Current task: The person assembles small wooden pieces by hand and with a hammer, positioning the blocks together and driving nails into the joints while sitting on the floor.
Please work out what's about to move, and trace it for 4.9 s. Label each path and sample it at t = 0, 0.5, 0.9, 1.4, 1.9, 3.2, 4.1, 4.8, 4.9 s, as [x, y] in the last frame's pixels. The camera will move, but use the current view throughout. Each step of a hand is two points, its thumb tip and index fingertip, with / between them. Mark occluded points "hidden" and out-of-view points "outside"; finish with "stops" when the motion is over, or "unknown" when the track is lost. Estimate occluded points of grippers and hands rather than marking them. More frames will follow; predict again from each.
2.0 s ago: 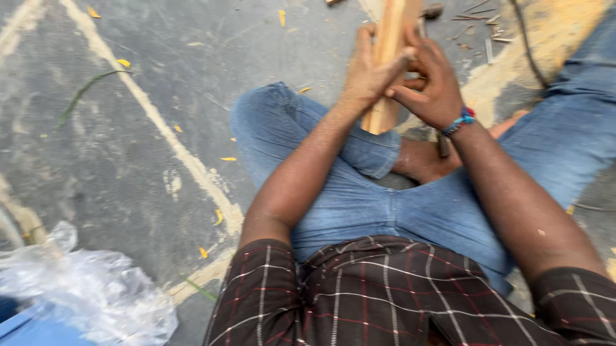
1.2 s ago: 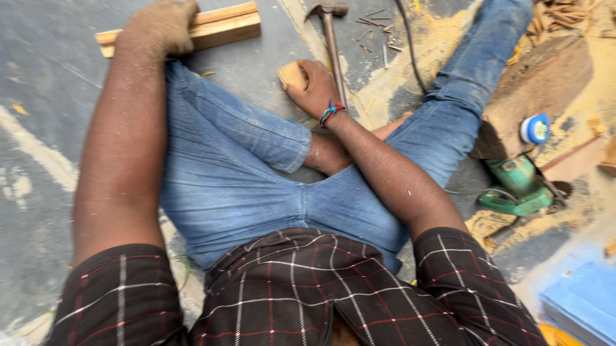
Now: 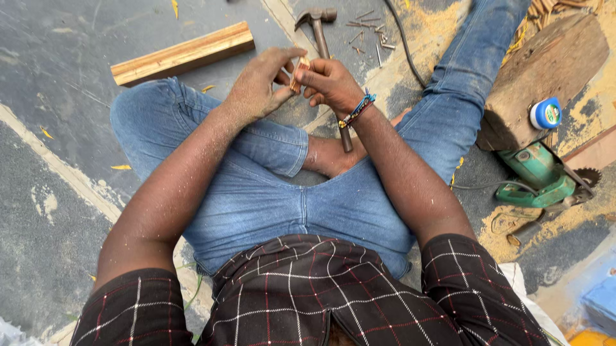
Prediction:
plain long plywood strip: [184, 57] [184, 57] [184, 57] [184, 57] [184, 57] [174, 50] [199, 47] [205, 48] [204, 44]
long plywood strip with dark patch: [181, 49] [181, 49] [181, 49] [181, 49] [181, 49] [167, 40] hidden [175, 52] [175, 52]
small square plywood block: [300, 74] [300, 76] [299, 74] [309, 72] [292, 71] [295, 82] [276, 84] [281, 67] [288, 64]
left hand: [298, 89]/[304, 50] [296, 88]/[293, 53] [296, 88]/[292, 50] [303, 95]/[299, 59] [281, 82]/[284, 52] [189, 37]/[180, 17] [241, 57]/[234, 6] [244, 59]/[255, 33] [240, 58]/[256, 36]
right hand: [300, 73]/[299, 79] [301, 72]/[299, 79] [303, 68]/[301, 81] [321, 41]/[301, 82] [309, 60]/[296, 67] [296, 89]/[310, 82] [285, 86]/[293, 76] [281, 81]/[281, 52] [293, 78]/[290, 50]

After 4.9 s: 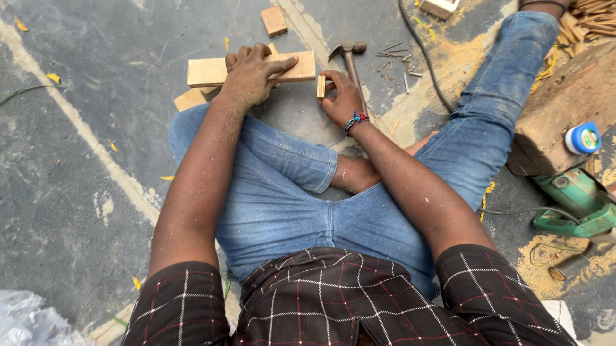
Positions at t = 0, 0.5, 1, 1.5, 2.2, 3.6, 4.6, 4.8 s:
plain long plywood strip: [251, 69] [259, 69] [262, 73] [266, 70] [270, 70] [273, 69] [265, 64] [264, 66]
left hand: [279, 82]/[294, 62] [281, 87]/[302, 70] [283, 92]/[304, 71] [284, 88]/[305, 70] [283, 87]/[304, 70] [283, 87]/[304, 69] [282, 78]/[295, 47] [281, 81]/[295, 50]
right hand: [325, 99]/[323, 74] [325, 96]/[321, 68] [320, 95]/[320, 68] [321, 95]/[321, 67] [327, 93]/[321, 67] [324, 95]/[323, 66] [331, 79]/[315, 82] [334, 77]/[316, 80]

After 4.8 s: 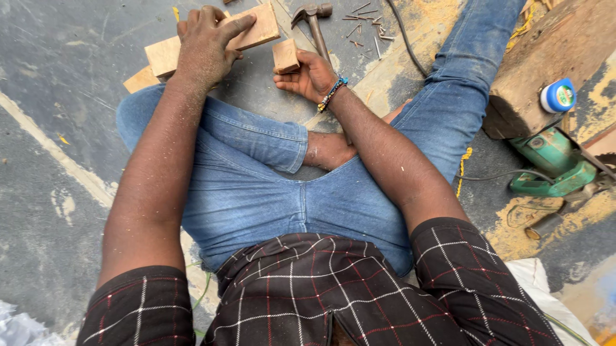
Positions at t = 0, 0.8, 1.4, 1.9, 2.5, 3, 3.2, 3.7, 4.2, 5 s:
plain long plywood strip: [212, 41] [214, 48] [216, 48] [236, 43] [231, 33] [238, 39] [240, 40] [237, 40] [240, 43] [253, 49]
small square plywood block: [285, 56] [284, 62] [293, 52] [298, 41] [282, 27] [281, 28] [277, 30] [286, 40] [280, 35] [287, 40]
left hand: [241, 56]/[251, 19] [243, 62]/[249, 30] [246, 62]/[256, 31] [257, 63]/[264, 22] [270, 56]/[244, 17] [270, 61]/[237, 24] [263, 62]/[236, 27] [263, 60]/[232, 21] [267, 61]/[239, 17] [275, 74]/[255, 17]
right hand: [299, 48]/[281, 52] [296, 59]/[281, 48] [302, 50]/[294, 31] [308, 44]/[303, 21] [285, 36]/outside [276, 40]/outside [273, 42]/outside [293, 41]/[302, 20] [288, 34]/[299, 12] [291, 29]/[280, 14]

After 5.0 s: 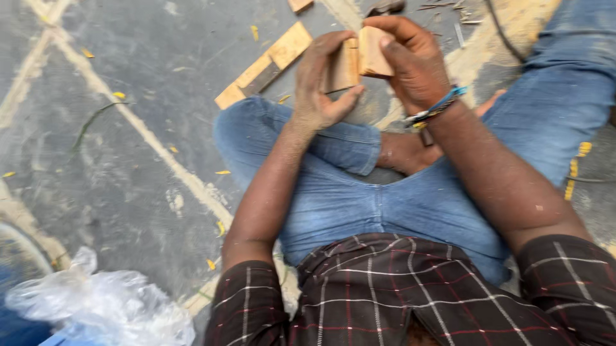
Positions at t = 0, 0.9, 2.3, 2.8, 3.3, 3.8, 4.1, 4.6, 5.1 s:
plain long plywood strip: [342, 65] [345, 66] [297, 75] [289, 70] [298, 71] [296, 74] [294, 77] [301, 71] [300, 68]
long plywood strip with dark patch: [264, 67] [264, 67] [264, 67] [264, 67] [264, 67] [264, 67] [264, 67] [264, 67] [220, 25]
small square plywood block: [375, 52] [376, 58] [367, 78] hidden hidden hidden hidden [361, 88] [362, 86]
small square plywood block: [300, 5] [300, 5] [300, 5] [300, 5] [300, 5] [302, 0] [268, 10] [219, 24] [176, 36]
left hand: [362, 87]/[344, 35] [367, 91]/[353, 39] [360, 91]/[356, 62] [354, 81]/[351, 59] [361, 95]/[354, 67] [311, 25]/outside outside [211, 112]/[228, 104] [198, 56]/[172, 42]
right hand: [380, 40]/[368, 27] [378, 48]/[377, 36] [366, 65]/[365, 69] [363, 59]/[361, 52] [368, 66]/[368, 58] [359, 70]/[363, 61] [355, 74]/[359, 63] [361, 70]/[365, 60] [364, 69]/[368, 61]

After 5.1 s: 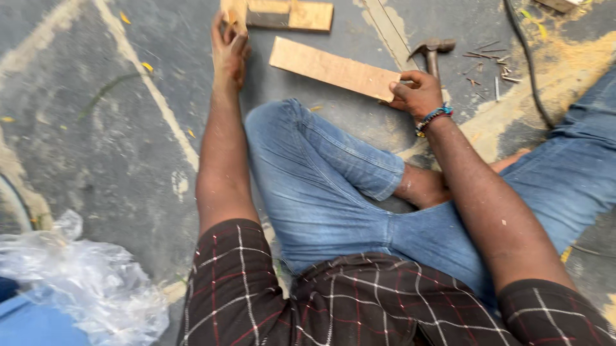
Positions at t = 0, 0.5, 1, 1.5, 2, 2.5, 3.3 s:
small square plywood block: [234, 12] [281, 70] [279, 69] [285, 75] stops
left hand: [246, 35]/[224, 16] [283, 74]/[281, 40] [287, 72]/[282, 40] [268, 69]/[267, 30] [377, 104]/[391, 67] [374, 100]/[381, 67] [381, 95]/[388, 66]
right hand: [392, 86]/[396, 80] [390, 81]/[395, 75] [391, 83]/[394, 78] [389, 80]/[395, 75] [382, 101]/[395, 69] stops

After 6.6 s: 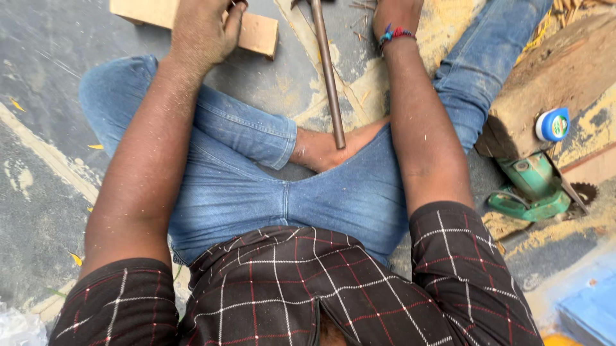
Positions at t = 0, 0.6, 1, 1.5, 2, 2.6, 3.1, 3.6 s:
small metal nail: hidden hidden hidden hidden hidden outside outside [273, 10]
left hand: [241, 7]/[237, 3] [252, 4]/outside [267, 17]/[270, 6] [268, 17]/[272, 7] [280, 11]/outside [270, 2]/outside outside [265, 8]/outside
right hand: [383, 1]/outside outside [413, 13]/[413, 10] [389, 32]/[390, 28] outside outside [359, 8]/[355, 8] [281, 23]/[284, 21]

